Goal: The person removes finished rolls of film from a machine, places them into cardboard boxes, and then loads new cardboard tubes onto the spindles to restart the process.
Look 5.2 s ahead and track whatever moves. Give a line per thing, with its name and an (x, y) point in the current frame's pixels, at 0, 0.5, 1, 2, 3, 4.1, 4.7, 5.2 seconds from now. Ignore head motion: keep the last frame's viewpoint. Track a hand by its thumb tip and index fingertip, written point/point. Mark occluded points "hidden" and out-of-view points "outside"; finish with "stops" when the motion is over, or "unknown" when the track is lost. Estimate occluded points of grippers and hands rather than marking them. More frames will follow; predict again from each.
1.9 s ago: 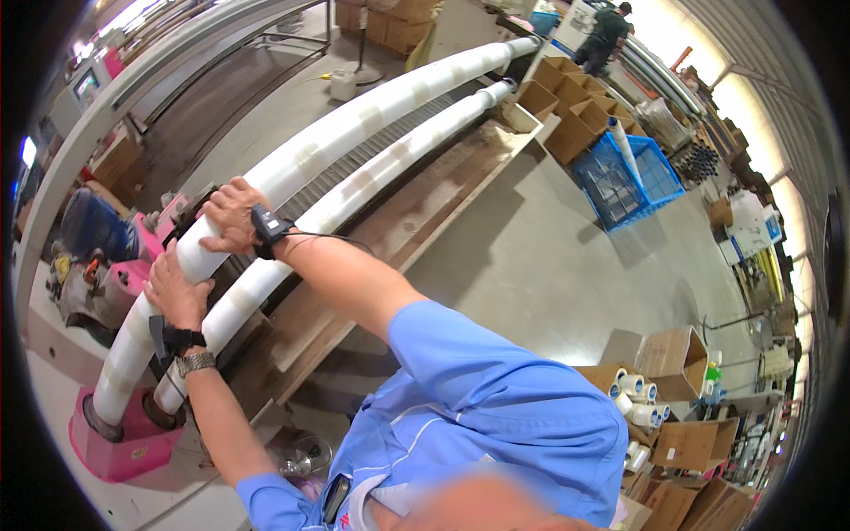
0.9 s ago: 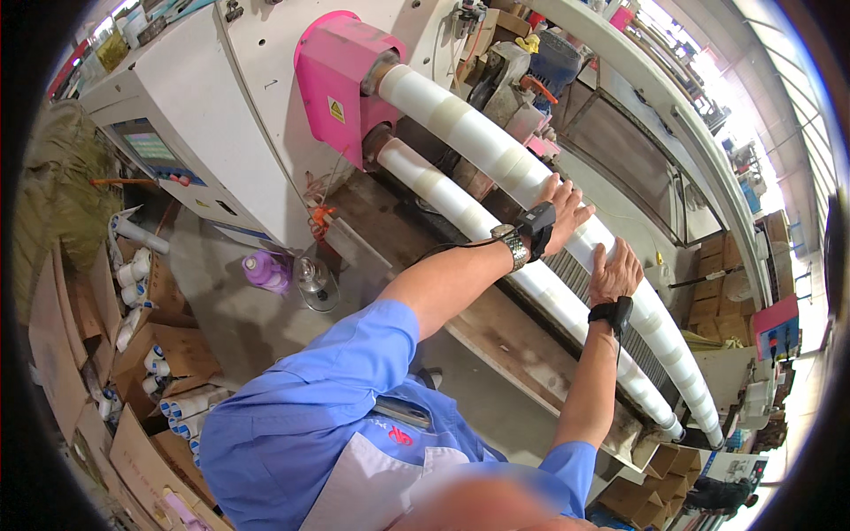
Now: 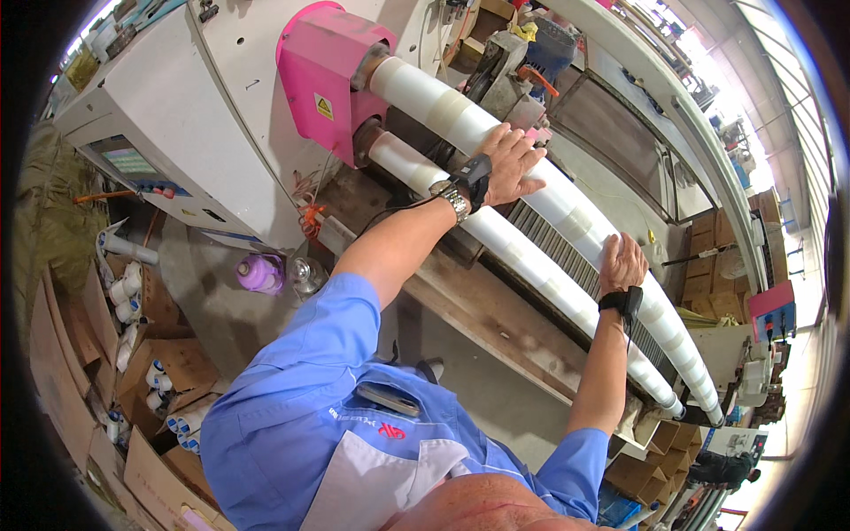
left hand: (542, 188)/(542, 153) (544, 186)/(541, 156) (546, 189)/(542, 152) (546, 162)/(519, 148) (547, 162)/(523, 154) (551, 165)/(525, 156) stops
right hand: (613, 239)/(625, 236) (608, 245)/(626, 237) (611, 243)/(629, 236) (592, 236)/(609, 237) (596, 233)/(607, 234) stops

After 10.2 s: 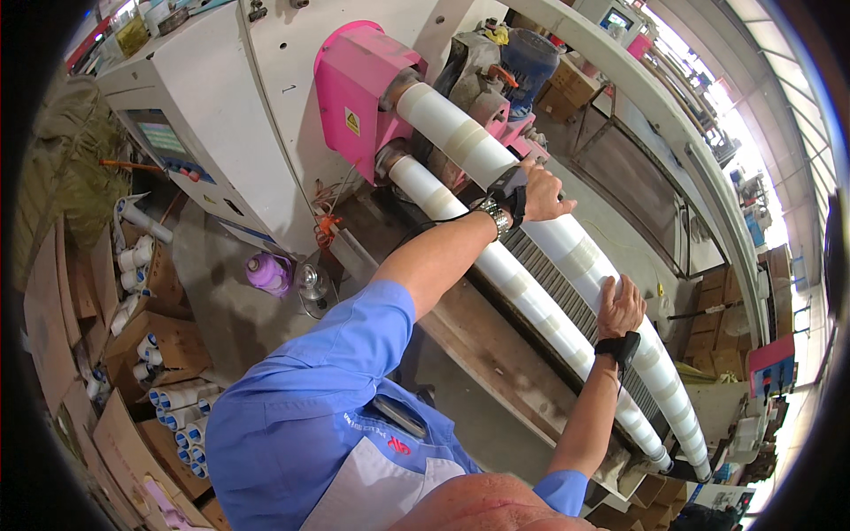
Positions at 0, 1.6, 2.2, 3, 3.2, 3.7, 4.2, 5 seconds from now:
row of white film rolls: (584, 265) (584, 265) (584, 265) (596, 341) (599, 354) (626, 377) (636, 427) (636, 486)
left hand: (571, 207)/(546, 200) (543, 210)/(539, 187) (506, 222)/(475, 195) (611, 321)/(597, 291) (632, 343)/(616, 312) (642, 350)/(627, 328) (673, 418)/(661, 395) (665, 494)/(664, 484)
right hand: (611, 281)/(624, 278) (549, 309)/(600, 279) (462, 487)/(459, 486) (526, 520)/(521, 521) (618, 508)/(610, 502) (702, 468)/(699, 456) (700, 486)/(699, 476) outside

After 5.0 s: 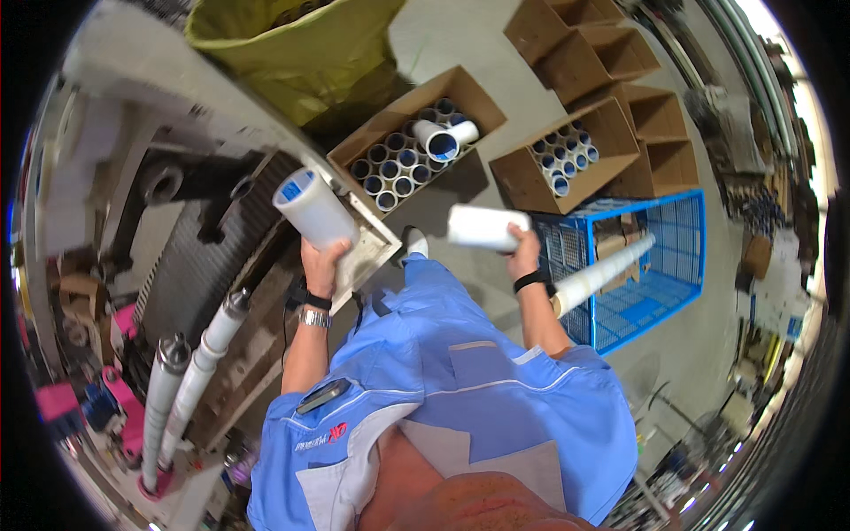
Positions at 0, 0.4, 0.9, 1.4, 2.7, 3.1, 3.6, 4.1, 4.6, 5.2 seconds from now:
row of white film rolls: (434, 141) (434, 141) (434, 141) (434, 141) (397, 227) (422, 216) (376, 249) (410, 199) (375, 245) hidden
short white film roll: (315, 210) (385, 236) (566, 145) stops
short white film roll: (486, 227) (441, 268) (574, 133) stops
narrow film offcut ring: hidden (494, 258) (630, 192) hidden hidden hidden hidden hidden hidden hidden
left hand: (342, 243)/(328, 225) (387, 259)/(384, 254) (516, 190)/(504, 162) (314, 253)/(303, 242) (399, 241)/(393, 233) (405, 253)/(388, 230) (376, 288)/(367, 267) (365, 252)/(355, 234) (330, 352)/(344, 360) (335, 357)/(348, 353)
right hand: (510, 224)/(514, 218) (469, 263)/(490, 248) (609, 189)/(614, 189) (415, 24)/(408, 29) (406, 251)/(416, 238) (405, 239)/(399, 232) (362, 251)/(362, 241) (373, 253)/(372, 240) (374, 270)/(369, 226) (350, 270)/(355, 274)

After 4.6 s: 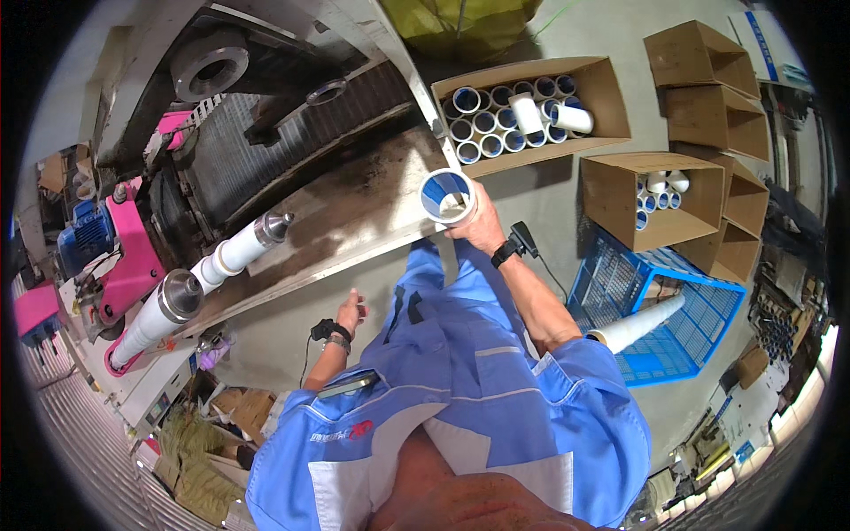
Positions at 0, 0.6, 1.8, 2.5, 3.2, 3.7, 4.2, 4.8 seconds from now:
row of white film rolls: (206, 275) (206, 275) hidden (217, 250) (352, 172) (335, 186) (323, 194) (348, 184)
narrow film offcut ring: hidden hidden hidden hidden (615, 98) (601, 38) hidden hidden
left hand: (354, 290)/(365, 300) (360, 300)/(372, 297) (179, 308)/(184, 303) (193, 308)/(196, 298) (347, 183)/(361, 167) (354, 177)/(369, 163) (306, 207)/(324, 187) (253, 237)/(265, 217)
right hand: (447, 234)/(459, 184) (417, 221)/(417, 225) (286, 193)/(289, 189) (315, 201)/(316, 197) (634, 114)/(642, 108) (639, 34)/(579, 17) (438, 177)/(426, 164) (480, 141)/(469, 119)

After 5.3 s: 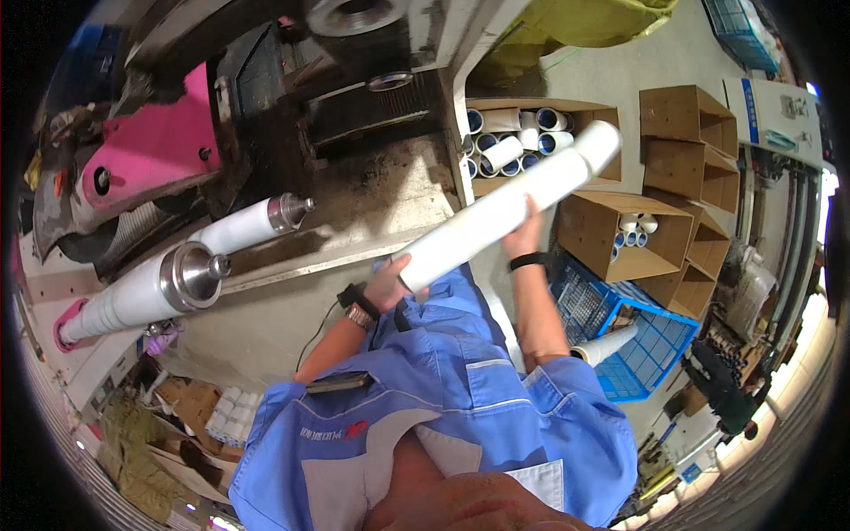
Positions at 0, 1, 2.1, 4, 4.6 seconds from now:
row of white film rolls: (505, 210) (460, 209) hidden hidden hidden
long white film roll on cardboard core: hidden hidden hidden (104, 293) (130, 286)
left hand: (402, 250)/(423, 249) (428, 218)/(437, 227) (309, 392)/(316, 387) (96, 304)/(101, 294) (118, 283)/(124, 278)
right hand: (528, 196)/(517, 191) (449, 212)/(458, 197) (307, 268)/(312, 266) (79, 320)/(69, 306) (94, 316)/(75, 311)

